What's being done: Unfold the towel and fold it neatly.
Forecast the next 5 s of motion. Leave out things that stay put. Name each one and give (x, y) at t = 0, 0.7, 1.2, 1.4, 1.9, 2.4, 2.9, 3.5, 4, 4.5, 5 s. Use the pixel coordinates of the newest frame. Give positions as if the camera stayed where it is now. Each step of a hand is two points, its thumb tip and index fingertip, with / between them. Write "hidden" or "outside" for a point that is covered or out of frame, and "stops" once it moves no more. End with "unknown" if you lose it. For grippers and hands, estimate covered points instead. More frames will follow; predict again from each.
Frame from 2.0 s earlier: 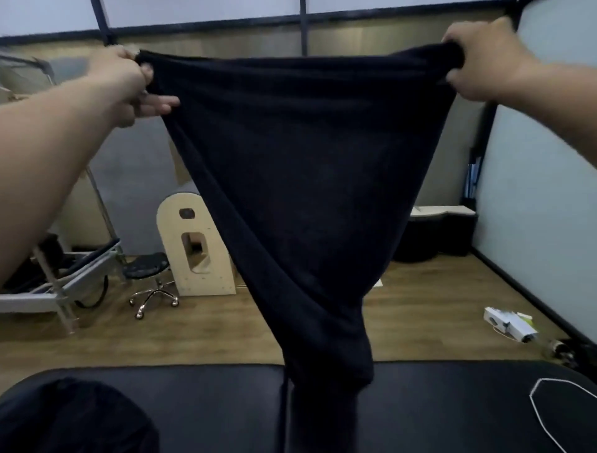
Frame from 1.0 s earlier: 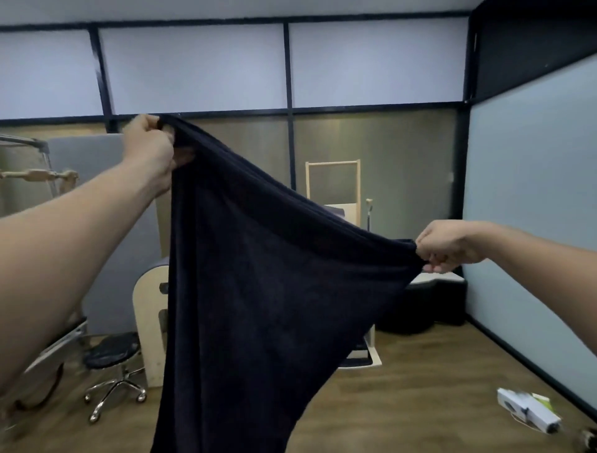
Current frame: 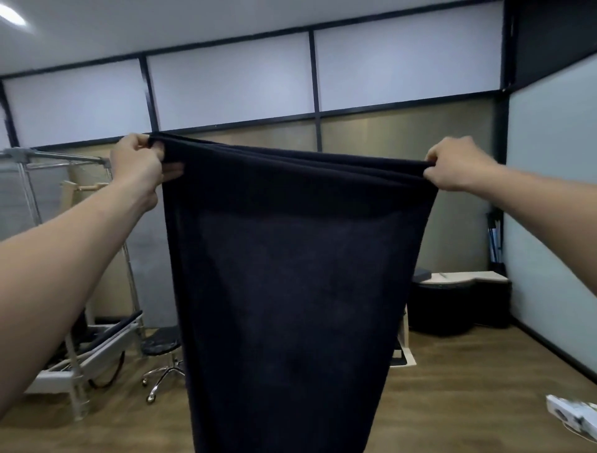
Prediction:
navy towel with white logo: (294, 304) (321, 302) (310, 267) (302, 393) outside outside outside outside outside outside outside
left hand: (156, 144)/(157, 142) (222, 226)/(225, 221) (183, 217)/(189, 200) (166, 347)/(166, 347) outside unknown
right hand: (435, 170)/(430, 177) (424, 220)/(418, 208) (445, 197)/(461, 181) (486, 332)/(481, 313) outside unknown

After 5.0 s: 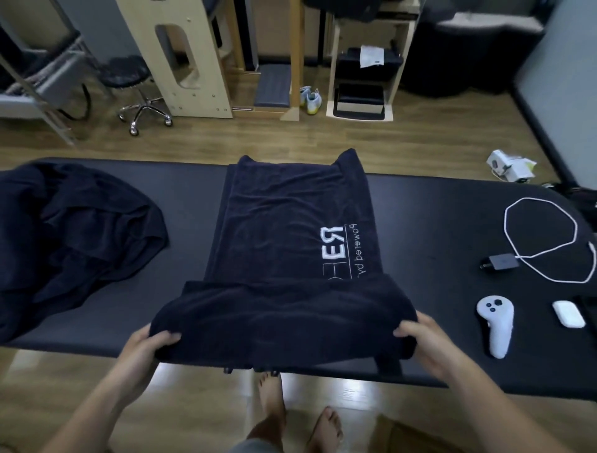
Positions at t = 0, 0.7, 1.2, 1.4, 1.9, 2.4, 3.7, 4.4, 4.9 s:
navy towel with white logo: (294, 271) (295, 286) (295, 290) (294, 279) (298, 296) (296, 272) (270, 185) (276, 226) (286, 230)
left hand: (179, 341)/(185, 326) (203, 369)/(206, 368) (166, 402)/(193, 377) (179, 335)/(194, 321) (168, 431)/(174, 426) (209, 323)/(207, 325) (241, 190)/(234, 186) (217, 186)/(220, 182) (228, 169)/(229, 169)
right hand: (394, 339)/(386, 326) (377, 350)/(375, 346) (417, 411)/(383, 393) (390, 347)/(374, 333) (383, 415)/(384, 410) (339, 376)/(339, 371) (237, 156)/(239, 154) (300, 177)/(306, 170) (350, 157)/(347, 167)

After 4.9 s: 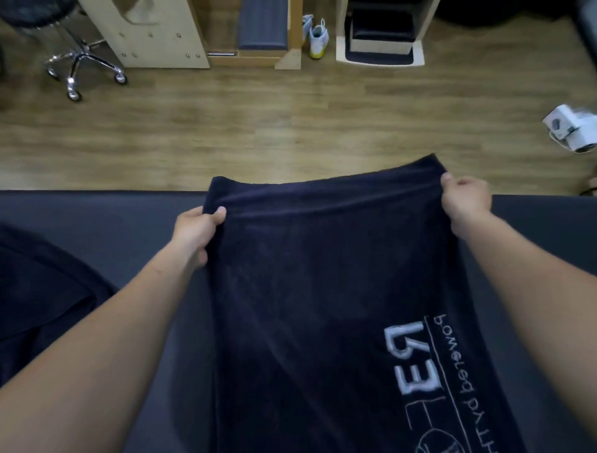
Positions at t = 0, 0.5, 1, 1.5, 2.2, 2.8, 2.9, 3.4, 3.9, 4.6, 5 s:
navy towel with white logo: (345, 322) (353, 326) (358, 326) (365, 317) (370, 320) (376, 355) (374, 359) (380, 372) (382, 383) outside outside
left hand: (228, 207)/(231, 206) (234, 190)/(230, 196) (229, 202)/(210, 206) (236, 175)/(233, 178) (336, 207)/(319, 188) (334, 224)/(324, 198) (294, 221)/(282, 196) (285, 352)/(267, 316) (233, 447)/(215, 406) outside outside
right hand: (445, 175)/(442, 195) (423, 218)/(428, 214) (456, 210)/(454, 230) (461, 194)/(467, 206) (411, 205)/(413, 185) (402, 235)/(401, 206) (456, 231)/(462, 204) (467, 344)/(470, 307) outside outside outside

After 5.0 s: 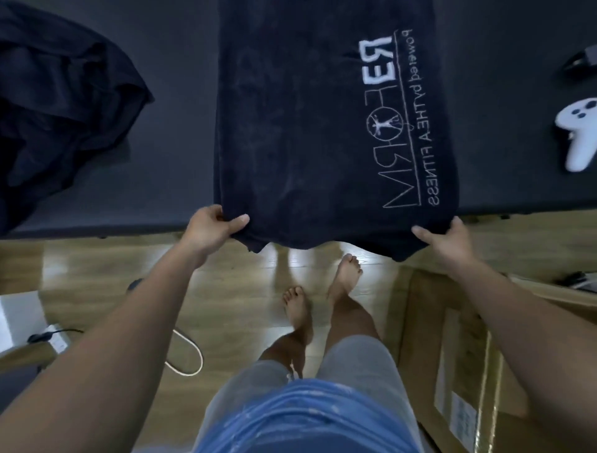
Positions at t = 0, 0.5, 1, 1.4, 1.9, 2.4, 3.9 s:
navy towel with white logo: (336, 131) (325, 152) (321, 161) (320, 178) (318, 189) (313, 208) (319, 111)
left hand: (247, 216)/(240, 217) (198, 215)/(202, 222) (218, 223)/(209, 229) (253, 281)/(249, 274) (208, 306)/(206, 302) (189, 360)/(194, 295) (220, 162)/(225, 172)
right hand: (412, 230)/(432, 217) (419, 254)/(418, 240) (393, 277)/(394, 260) (402, 270)/(403, 266) (416, 312)/(415, 314) (475, 365)/(468, 329) (421, 155)/(427, 164)

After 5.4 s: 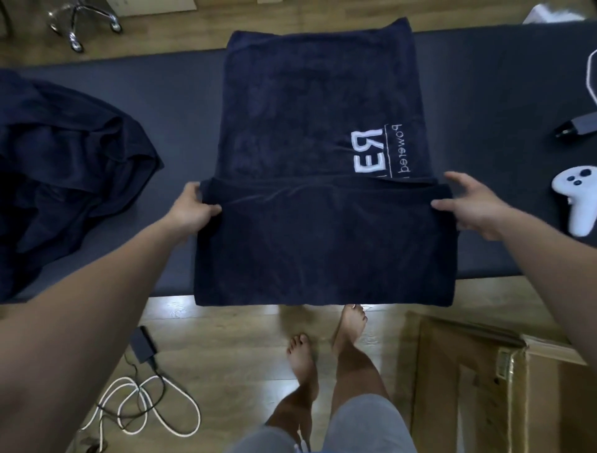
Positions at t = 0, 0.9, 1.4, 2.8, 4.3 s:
navy towel with white logo: (325, 177) (325, 173) (325, 166) (327, 189) (326, 155)
left hand: (218, 207)/(209, 188) (217, 182)/(218, 182) (213, 175)/(218, 184) (218, 294)/(217, 289) (223, 198)/(223, 179)
right hand: (431, 202)/(437, 174) (434, 182)/(437, 173) (435, 180)/(441, 178) (443, 278)/(456, 281) (430, 155)/(429, 151)

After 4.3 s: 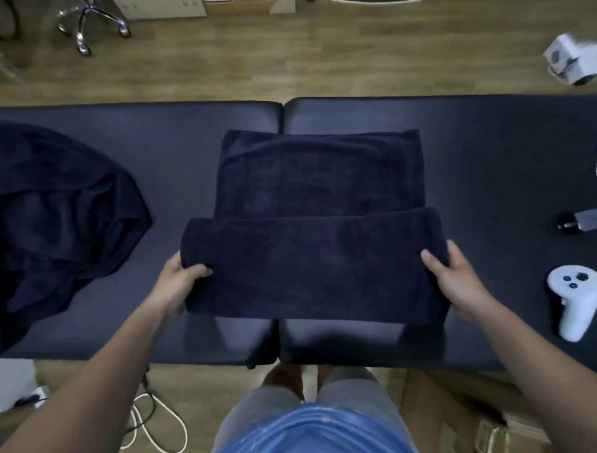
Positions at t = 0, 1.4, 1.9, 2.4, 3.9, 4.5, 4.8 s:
navy towel with white logo: (317, 234) (315, 273) (319, 242) (315, 249) (330, 240) stops
left hand: (209, 274)/(211, 254) (177, 258)/(187, 262) (213, 229)/(216, 229) (219, 223)/(207, 217) (150, 276)/(132, 255) (201, 203)/(185, 193) (191, 207)/(198, 218)
right hand: (422, 248)/(421, 242) (457, 303)/(450, 301) (406, 237)/(420, 233) (410, 227)/(419, 236) (345, 248)/(352, 219) (383, 202)/(397, 181) (374, 211)/(389, 188)

